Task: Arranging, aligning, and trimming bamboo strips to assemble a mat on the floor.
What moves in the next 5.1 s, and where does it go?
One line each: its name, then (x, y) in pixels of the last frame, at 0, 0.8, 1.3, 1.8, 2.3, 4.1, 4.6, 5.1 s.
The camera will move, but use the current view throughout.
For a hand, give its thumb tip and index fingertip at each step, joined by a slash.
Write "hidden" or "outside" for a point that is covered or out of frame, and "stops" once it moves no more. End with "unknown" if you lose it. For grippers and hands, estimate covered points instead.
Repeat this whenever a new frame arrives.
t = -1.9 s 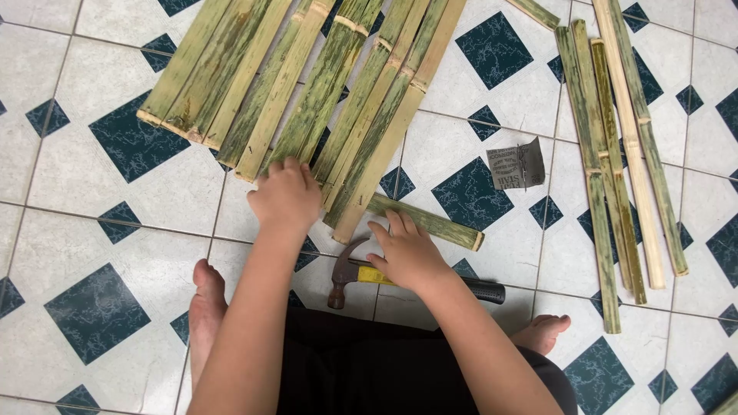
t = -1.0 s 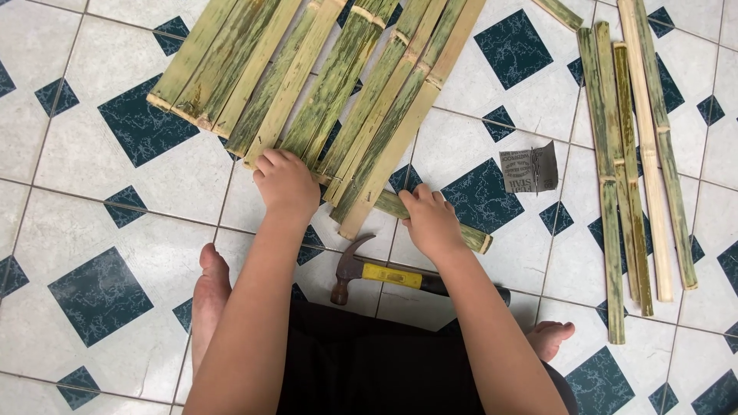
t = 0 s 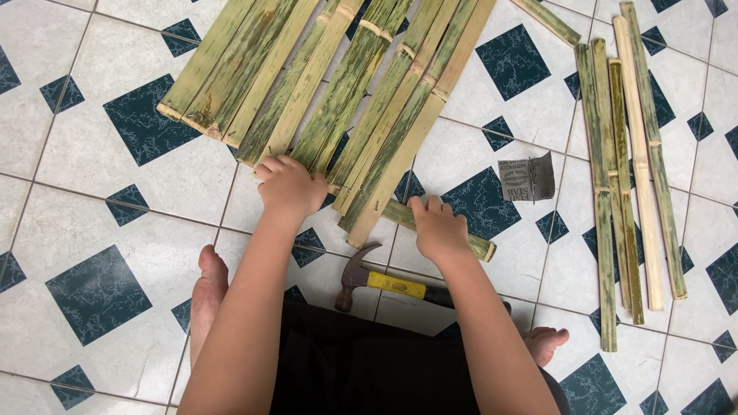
bamboo slat mat: (344, 75) (339, 76) (348, 62) (340, 62) (337, 56) (325, 86) (331, 83) (324, 82)
left hand: (315, 175)/(280, 160) (322, 185)/(293, 182) (182, 100)/(154, 81) (179, 104)/(166, 110) (174, 120)/(163, 126) (318, 207)/(311, 187) (314, 208)/(302, 198) (306, 216)/(293, 217)
right hand: (424, 227)/(416, 213) (426, 201)/(421, 201) (401, 192)/(409, 195) (395, 184)/(405, 196) (398, 187)/(407, 197) (319, 196)/(329, 175) unknown

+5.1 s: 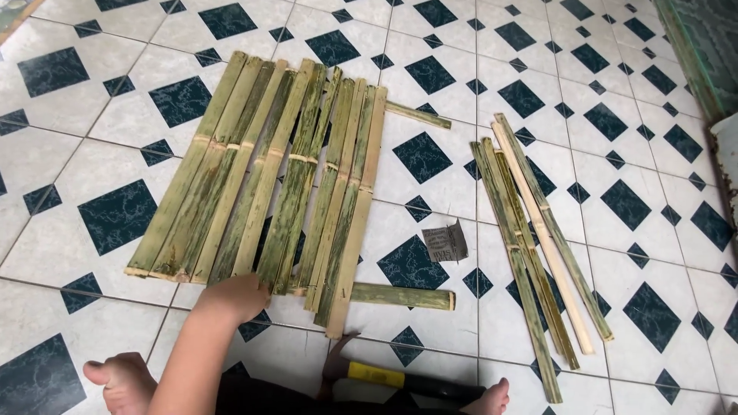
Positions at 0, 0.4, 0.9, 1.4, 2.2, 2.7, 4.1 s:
bamboo slat mat: (274, 181) (272, 173) (272, 165) (278, 163) (277, 166) stops
left hand: (262, 296)/(251, 299) (261, 282)/(255, 294) (269, 268)/(264, 281) (266, 267)/(263, 271) (287, 265)/(281, 270) (294, 268)/(288, 275) (337, 251)/(333, 250)
right hand: (490, 389)/(507, 382) outside/(416, 411) (305, 367)/(310, 368) (334, 345)/(344, 349) (347, 258)/(350, 239) (353, 251)/(369, 243) (349, 263)/(369, 239)

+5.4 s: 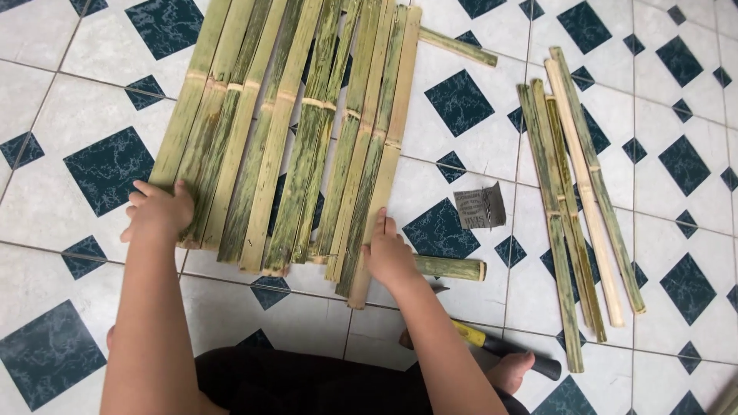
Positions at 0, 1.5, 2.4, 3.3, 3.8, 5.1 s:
bamboo slat mat: (288, 127) (301, 126) (316, 123) stops
mottled green bamboo strip: (552, 219) (552, 219) (552, 219) (544, 234) (551, 204) (404, 163)
left hand: (176, 184)/(136, 184) (261, 149)/(234, 139) (372, 194)/(385, 181) stops
right hand: (366, 246)/(385, 209) (367, 248)/(386, 220) (515, 191)/(517, 172) (548, 273)/(564, 272) (566, 232)/(567, 237) (400, 211)/(411, 197)

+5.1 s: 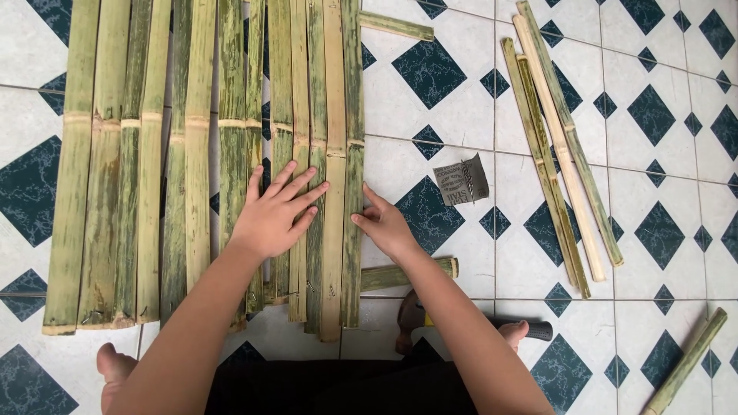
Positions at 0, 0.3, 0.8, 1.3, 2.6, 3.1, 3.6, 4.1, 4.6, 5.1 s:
mottled green bamboo strip: (354, 144) (355, 144) (355, 145) (354, 147) (353, 151) (356, 138) (384, 132) (360, 132) (350, 137) (350, 137)
right hand: (357, 218)/(368, 191) (357, 217)/(368, 189) (357, 218)/(369, 188) (356, 218)/(369, 188) (348, 239)/(359, 240) (355, 215)/(359, 211) (410, 173)/(379, 190) (368, 212)/(368, 198) (356, 223)/(364, 205) (357, 225)/(364, 223)

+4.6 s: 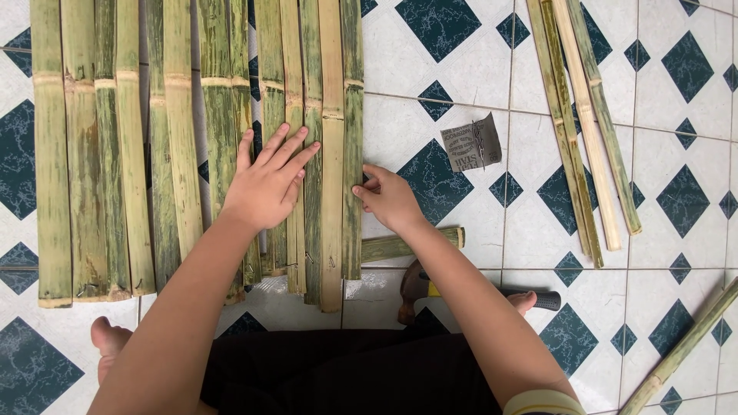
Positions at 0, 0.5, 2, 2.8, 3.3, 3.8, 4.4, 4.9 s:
dark olive bamboo strip: (572, 129) (572, 129) (576, 133) (567, 124) (494, 90) (395, 88) (378, 92) (376, 94)
right hand: (357, 191)/(367, 171) (358, 193)/(366, 190) (574, 163)/(589, 155) (571, 201)/(577, 211) (496, 143)/(473, 152) (399, 171)/(410, 171) (378, 187)/(394, 158) (372, 198)/(389, 159)

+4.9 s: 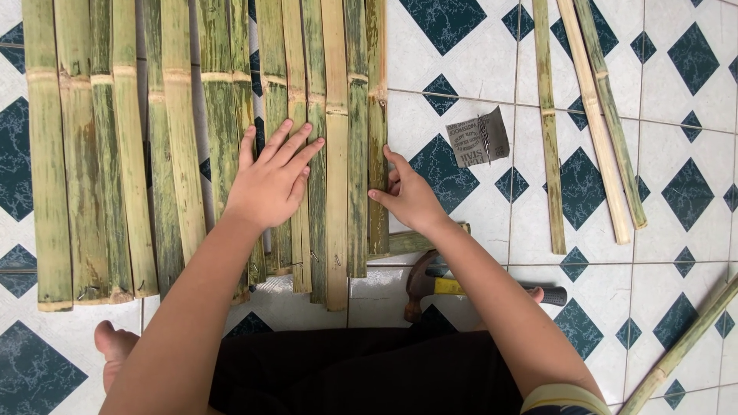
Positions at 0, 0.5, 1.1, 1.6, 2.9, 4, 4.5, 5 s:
dark olive bamboo strip: (377, 88) (376, 96) (377, 96) (378, 96) (529, 109) stops
narrow pale green bamboo strip: (548, 112) (548, 112) (548, 112) (548, 112) (553, 113) (381, 88) stops
right hand: (373, 195)/(389, 154) (374, 202)/(386, 162) (373, 204)/(387, 163) (374, 201)/(388, 162) (542, 174)/(570, 170) (382, 172)/(388, 164) (382, 171)/(393, 149) (378, 176)/(391, 150)

